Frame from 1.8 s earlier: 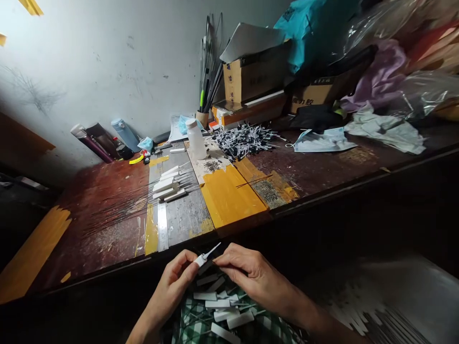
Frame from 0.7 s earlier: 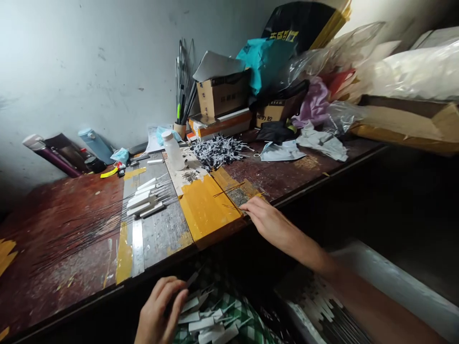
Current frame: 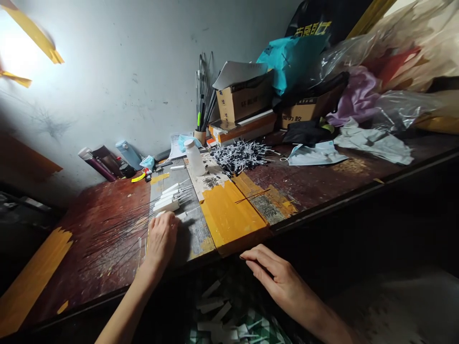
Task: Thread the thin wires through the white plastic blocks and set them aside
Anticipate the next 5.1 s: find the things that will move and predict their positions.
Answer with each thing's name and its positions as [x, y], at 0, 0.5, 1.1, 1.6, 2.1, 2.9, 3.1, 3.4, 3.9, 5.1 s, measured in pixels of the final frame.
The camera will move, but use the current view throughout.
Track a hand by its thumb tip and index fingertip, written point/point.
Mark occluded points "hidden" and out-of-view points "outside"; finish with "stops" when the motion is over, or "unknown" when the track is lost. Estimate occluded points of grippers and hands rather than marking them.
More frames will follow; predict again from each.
thin dark applicator stick: [234, 253] [209, 283] [223, 299] [255, 212] [232, 252] [212, 283] [213, 288] [230, 253] [252, 211] [237, 309]
white plastic block with wire: [172, 218] [199, 281] [200, 283] hidden hidden hidden hidden hidden hidden hidden
white plastic block with wire: hidden [164, 223] [164, 223] [164, 223] [170, 227] [197, 281] [200, 281] [208, 293] hidden hidden
white plastic block with wire: hidden hidden hidden hidden [181, 226] [183, 236] [183, 236] [183, 236] [187, 232] [199, 318]
left hand: [176, 223]/[177, 222] [196, 277]/[204, 290] [203, 287]/[202, 289] [169, 229]/[163, 223] [176, 236]/[180, 232] [199, 285]/[205, 282] [202, 282]/[208, 283] [211, 299]/[210, 295] [183, 236]/[186, 227] [200, 332]/[200, 317]
right hand: [250, 260]/[241, 261] [223, 287]/[212, 291] [238, 294]/[233, 302] [274, 213]/[267, 219] [248, 259]/[237, 259] [224, 288]/[215, 295] [225, 293]/[216, 298] [248, 291]/[244, 296] [272, 209]/[262, 215] [249, 313]/[250, 325]

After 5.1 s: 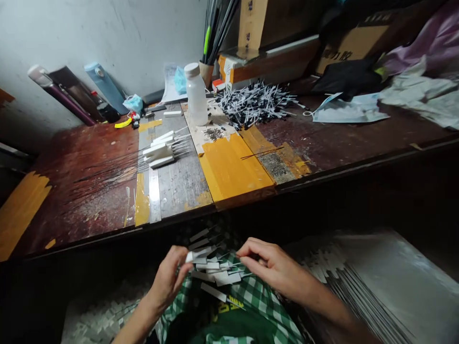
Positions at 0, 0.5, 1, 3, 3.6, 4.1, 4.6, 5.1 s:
thin dark applicator stick: [229, 253] [241, 254] [248, 252] [262, 159] [229, 196] [206, 247] [240, 197] [262, 165]
white plastic block with wire: [162, 161] [162, 161] [162, 161] [163, 160] [190, 201] [197, 242] [202, 243] hidden
left hand: [191, 267]/[192, 255] [225, 283]/[215, 256] unknown
right hand: [241, 257]/[240, 266] [254, 253]/[252, 259] [258, 254]/[254, 259] [285, 162]/[276, 170] [247, 209]/[234, 204] [221, 253]/[207, 258] [258, 225]/[250, 229] [285, 165]/[275, 171]

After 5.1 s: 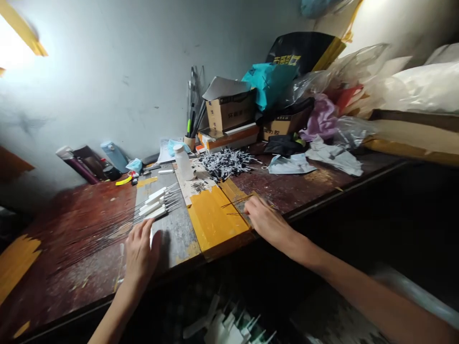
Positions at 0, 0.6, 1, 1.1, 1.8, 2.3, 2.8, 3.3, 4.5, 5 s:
thin dark applicator stick: [236, 213] [210, 250] [197, 293] [198, 294] [238, 218] [232, 207] [237, 225] [203, 274] [238, 222] [232, 215]
white plastic block with wire: [155, 214] [177, 253] [187, 293] [187, 293] [204, 319] hidden hidden hidden hidden hidden
white plastic block with wire: hidden [155, 211] [155, 211] [155, 211] [155, 211] [158, 208] [159, 212] [187, 290] [207, 318] hidden
left hand: [157, 231]/[155, 220] [172, 258]/[177, 251] [186, 293]/[190, 303] [186, 294]/[191, 300] [210, 328]/[203, 307] [156, 208]/[150, 197] [156, 208]/[156, 205] [187, 281]/[198, 297] [209, 321]/[206, 313] [153, 213]/[150, 202]
right hand: [252, 213]/[246, 218] [226, 261]/[217, 258] [209, 299]/[202, 308] [210, 298]/[204, 309] [258, 223]/[245, 224] [248, 207]/[242, 214] [255, 219]/[247, 225] [217, 275]/[208, 277] [257, 227]/[247, 230] [251, 218]/[244, 223]

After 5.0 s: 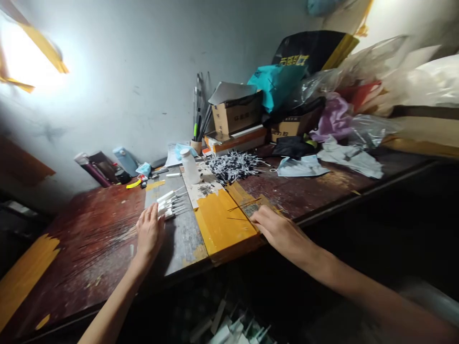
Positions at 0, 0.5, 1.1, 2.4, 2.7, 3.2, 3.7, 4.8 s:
thin dark applicator stick: [239, 219] [226, 254] [200, 290] [230, 240] [221, 250] [206, 293] [218, 309] [221, 250]
white plastic block with wire: [165, 214] [162, 217] [190, 289] hidden hidden hidden hidden hidden
white plastic block with wire: hidden hidden [161, 219] [162, 218] [178, 244] [198, 293] [193, 288] hidden
white plastic block with wire: hidden hidden hidden hidden [161, 219] [161, 219] [161, 219] [178, 245]
left hand: [160, 215]/[158, 205] [162, 224]/[165, 218] [190, 290]/[193, 300] [163, 222]/[163, 217] [174, 251]/[177, 249] [197, 296]/[199, 307] [193, 297]/[192, 298] [176, 250]/[179, 248]
right hand: [258, 222]/[251, 227] [242, 258]/[232, 258] [216, 294]/[201, 300] [247, 248]/[238, 247] [237, 263]/[226, 260] [218, 298]/[205, 301] [232, 305]/[228, 317] [236, 263]/[227, 260]

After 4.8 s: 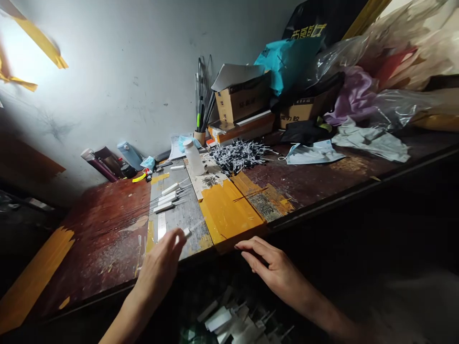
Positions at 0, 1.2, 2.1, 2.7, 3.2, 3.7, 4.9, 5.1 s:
thin dark applicator stick: [227, 240] hidden [229, 242] [209, 277] [215, 287] [251, 211] [203, 279] [204, 283]
white plastic block with wire: [183, 235] [203, 288] hidden hidden hidden hidden hidden hidden
white plastic block with wire: [163, 207] [163, 207] [166, 215] [199, 276] [199, 276] hidden hidden hidden
white plastic block with wire: [167, 199] [167, 199] [167, 199] [167, 199] [167, 199] [167, 199] [190, 284] [195, 282]
left hand: [182, 240]/[185, 238] [208, 294]/[205, 289] [171, 219]/[172, 219] [200, 277]/[204, 287] [202, 279]/[200, 284] [214, 278]/[213, 276] [193, 278]/[200, 288] [194, 282]/[200, 287]
right hand: [243, 253]/[234, 250] [254, 262]/[248, 267] [245, 251]/[236, 250] [220, 279]/[212, 285] [227, 292]/[224, 302] [273, 209]/[260, 213] [217, 283]/[202, 287] [220, 287]/[208, 294]

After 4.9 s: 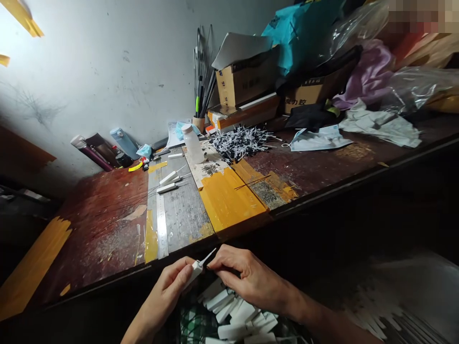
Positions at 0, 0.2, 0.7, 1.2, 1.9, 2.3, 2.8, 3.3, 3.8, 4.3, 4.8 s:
thin dark applicator stick: [205, 267] [207, 270] [233, 226] [252, 196] [232, 220] [211, 268] [217, 282] [245, 226] [250, 194] [218, 268] [256, 190]
white plastic block with wire: [193, 272] [198, 270] [203, 276] hidden hidden hidden hidden hidden hidden hidden hidden
white plastic block with wire: [168, 178] [168, 178] [168, 178] [168, 178] [191, 218] [201, 269] [199, 266] [206, 277] [212, 279] [205, 278] [220, 299]
left hand: [195, 266]/[202, 274] [196, 269]/[202, 274] [207, 283]/[204, 282] [179, 203]/[174, 189] [186, 225]/[190, 218] [200, 267]/[204, 276] [202, 269]/[201, 271] [204, 264]/[214, 274] [210, 262]/[219, 273] [205, 263]/[211, 279] [231, 292]/[226, 285]
right hand: [219, 270]/[205, 274] [223, 273]/[211, 280] [249, 266]/[243, 273] [271, 193]/[263, 199] [247, 234]/[238, 233] [220, 270]/[213, 277] [231, 285]/[231, 295] [267, 228]/[253, 228] [270, 190]/[260, 196] [232, 272]/[221, 278] [274, 194]/[262, 197]

